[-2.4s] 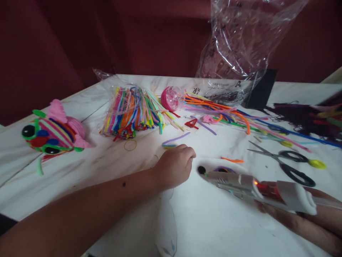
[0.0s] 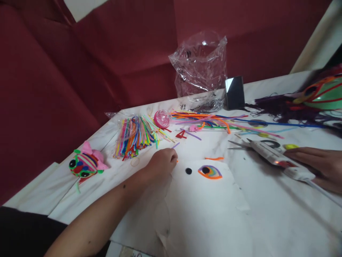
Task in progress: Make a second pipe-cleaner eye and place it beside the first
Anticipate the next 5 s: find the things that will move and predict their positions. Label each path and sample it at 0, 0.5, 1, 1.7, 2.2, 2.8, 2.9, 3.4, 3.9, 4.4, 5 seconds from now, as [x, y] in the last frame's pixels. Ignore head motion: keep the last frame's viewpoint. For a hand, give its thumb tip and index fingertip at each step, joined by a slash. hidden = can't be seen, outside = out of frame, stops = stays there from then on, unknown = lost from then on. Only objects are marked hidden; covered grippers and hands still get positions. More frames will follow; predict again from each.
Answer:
short curved orange pipe cleaner: [176, 160] [179, 161] [183, 167] [186, 171] stops
left hand: [173, 159]/[175, 161] [176, 163]/[178, 164] [179, 169]/[186, 164] [187, 173]/[187, 174] [184, 172]/[187, 173] [189, 172]/[189, 172] [189, 172]/[190, 171] [189, 173]/[192, 171] [180, 167]/[184, 168] [183, 171]/[186, 173] [186, 170]/[190, 168]

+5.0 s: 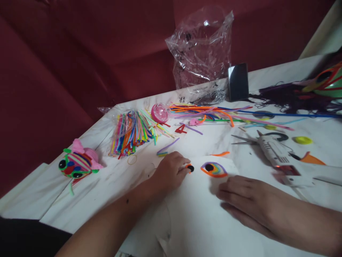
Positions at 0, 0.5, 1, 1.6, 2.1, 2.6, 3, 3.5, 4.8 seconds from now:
white hot glue gun: [281, 160] [281, 160] [281, 160] [281, 160] [329, 127] [309, 137] stops
left hand: [187, 168]/[191, 165] [191, 171]/[193, 170] [171, 148]/[164, 158] [176, 151]/[167, 161] [168, 146]/[166, 154] [173, 152]/[174, 155] [159, 140]/[160, 143] [169, 151]/[172, 154] [180, 174]/[181, 178]
right hand: [232, 206]/[217, 202] [225, 205]/[212, 200] [299, 147]/[291, 151] [320, 173]/[296, 161] outside unknown

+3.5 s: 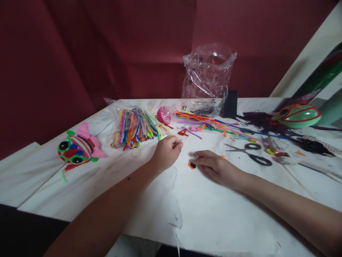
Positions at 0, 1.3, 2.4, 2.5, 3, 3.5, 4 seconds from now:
straight orange pipe cleaner piece: [223, 156] [223, 156] [223, 156] [223, 156] [223, 156] [223, 156] [220, 146]
left hand: [181, 145]/[182, 148] [184, 168]/[184, 172] [180, 162]/[184, 160] [181, 161]/[186, 160] [160, 132]/[161, 135] [168, 147]/[169, 149] [189, 148]/[190, 147]
right hand: [201, 164]/[191, 164] [218, 144]/[211, 144] [235, 144]/[228, 146] [236, 145]/[230, 146] [231, 150]/[228, 152] [229, 151]/[224, 152] [229, 147]/[225, 151]

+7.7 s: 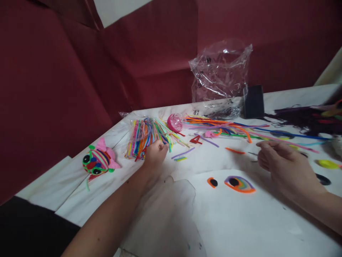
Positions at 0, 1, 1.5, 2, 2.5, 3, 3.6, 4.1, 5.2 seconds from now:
short yellow pipe cleaner piece: [181, 159] [181, 159] [181, 159] [184, 158] [187, 156] [199, 155] [197, 159] [194, 154] [208, 164]
short light blue pipe cleaner piece: [180, 157] [180, 157] [180, 157] [184, 158] [188, 160] [191, 161] [196, 164] [201, 147] [205, 148]
left hand: [166, 145]/[162, 151] [127, 125]/[129, 126] [170, 148]/[172, 151] unknown

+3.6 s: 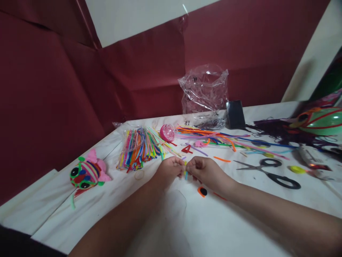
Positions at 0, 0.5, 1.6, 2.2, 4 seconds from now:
white hot glue gun: [314, 161] [314, 161] [314, 161] [314, 161] [323, 163]
short yellow pipe cleaner piece: [185, 168] [182, 164] [196, 174] [195, 182] [200, 175]
short light blue pipe cleaner piece: [186, 174] [191, 156] [195, 158] stops
left hand: [186, 167]/[182, 164] [186, 164]/[180, 165] [192, 168]/[189, 176] [194, 182]/[193, 185] [194, 174]/[190, 178]
right hand: [186, 169]/[189, 170] [192, 163]/[193, 168] [199, 179]/[200, 187] [198, 185]/[201, 193] [337, 173]/outside

